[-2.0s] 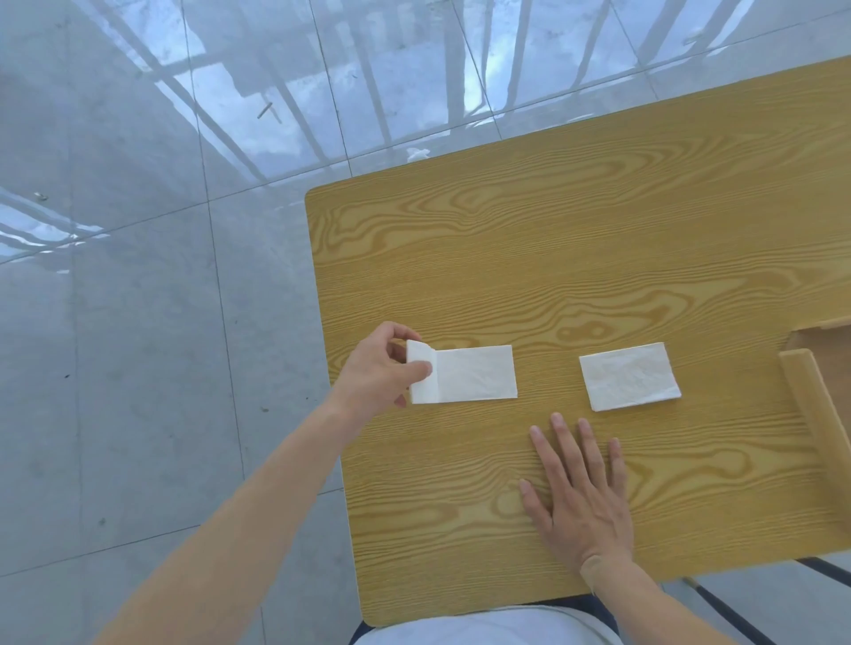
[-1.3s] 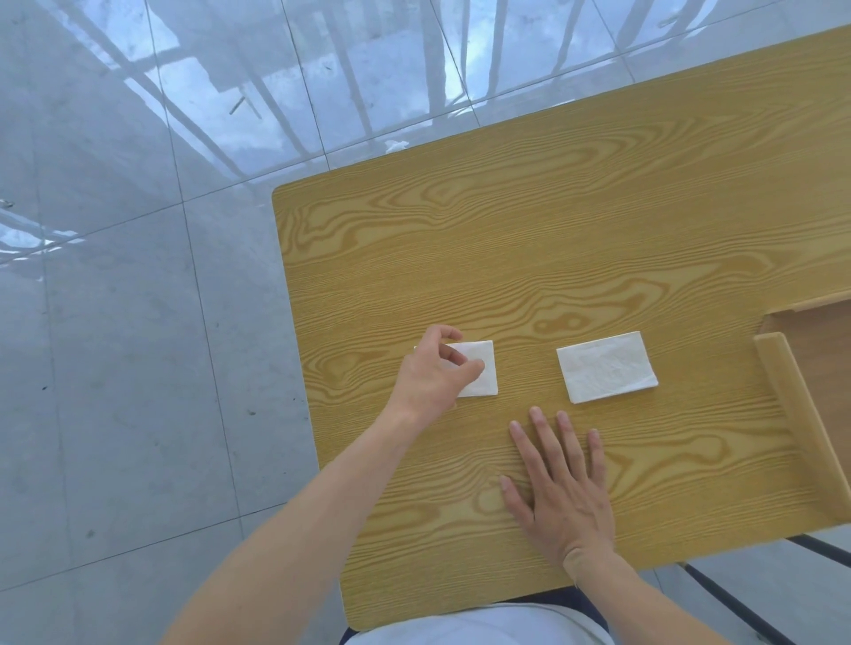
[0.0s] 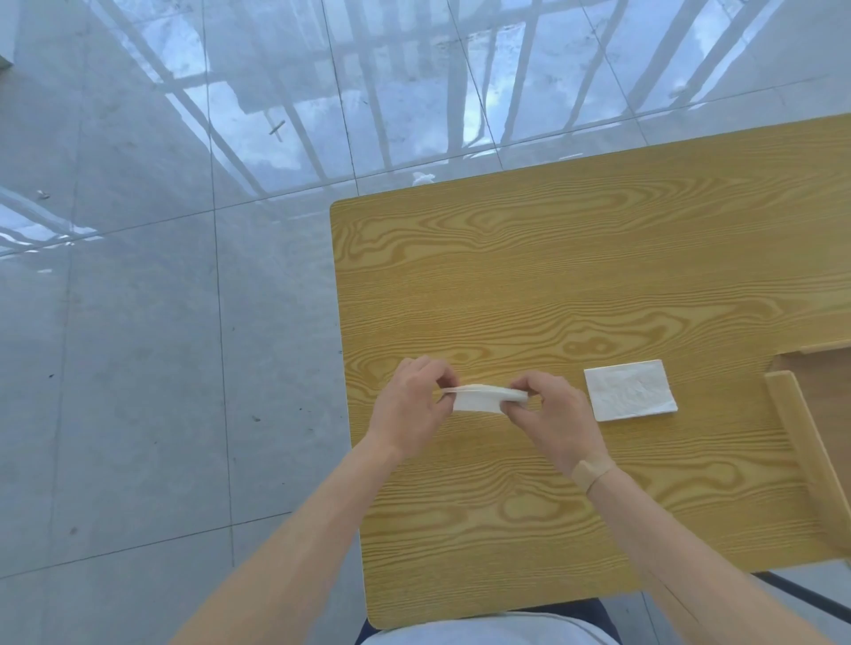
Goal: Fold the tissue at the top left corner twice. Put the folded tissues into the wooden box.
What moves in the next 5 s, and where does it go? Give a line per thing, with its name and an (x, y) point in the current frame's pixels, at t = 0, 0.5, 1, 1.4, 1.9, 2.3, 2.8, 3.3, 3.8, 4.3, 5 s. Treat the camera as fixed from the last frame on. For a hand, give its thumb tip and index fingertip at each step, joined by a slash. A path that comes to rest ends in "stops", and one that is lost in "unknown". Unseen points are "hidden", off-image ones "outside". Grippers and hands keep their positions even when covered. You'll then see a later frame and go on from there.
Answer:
white folded tissue: (484, 398) (481, 428) (578, 440) (663, 435) (655, 407) (639, 391) (633, 389) (634, 388) (636, 388) (631, 390) (651, 415)
left hand: (451, 394)/(457, 386) (450, 429)/(455, 425) (540, 443)/(539, 439) (614, 434)/(617, 432) (615, 413)/(609, 411) (601, 396)/(598, 395) (601, 394)/(594, 391) (603, 393)/(591, 390) (601, 386)/(587, 375) (603, 382)/(590, 366) (615, 421)/(621, 412)
right hand: (506, 406)/(504, 397) (514, 437)/(513, 433) (616, 442)/(621, 438) (708, 430)/(706, 428) (689, 399)/(697, 402) (670, 385)/(676, 386) (664, 384)/(670, 384) (666, 385)/(673, 385) (665, 381)/(668, 359) (653, 382)/(656, 363) (676, 420)/(690, 410)

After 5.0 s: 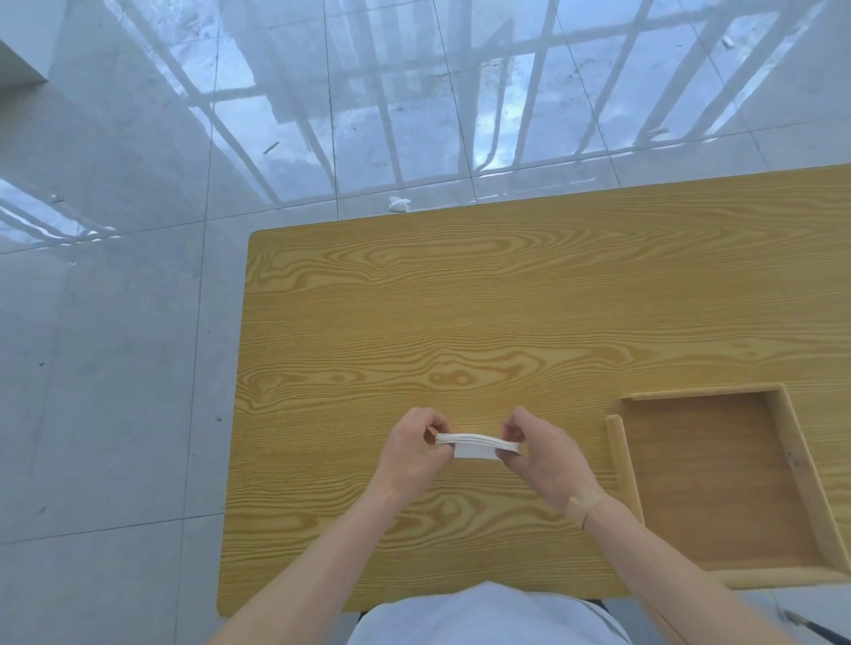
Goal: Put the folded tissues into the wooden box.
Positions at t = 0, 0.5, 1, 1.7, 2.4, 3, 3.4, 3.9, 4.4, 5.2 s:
white folded tissue: (476, 446) (468, 459) (470, 464) (619, 551) (826, 608) (738, 510) (730, 502) (732, 500) (721, 497) (720, 507)
left hand: (448, 449)/(449, 440) (434, 473)/(440, 455) (437, 464)/(437, 458) (574, 538)/(572, 530) (770, 590)/(757, 578) (695, 502)/(691, 496) (689, 498)/(684, 495) (689, 493)/(687, 495) (698, 534)/(673, 461) (689, 540)/(666, 477)
right hand: (500, 452)/(506, 444) (494, 473)/(491, 456) (497, 466)/(498, 459) (666, 561)/(660, 548) outside (773, 506)/(774, 500) (759, 492)/(756, 474) (761, 492)/(753, 465) (759, 541)/(744, 459) (763, 546)/(744, 479)

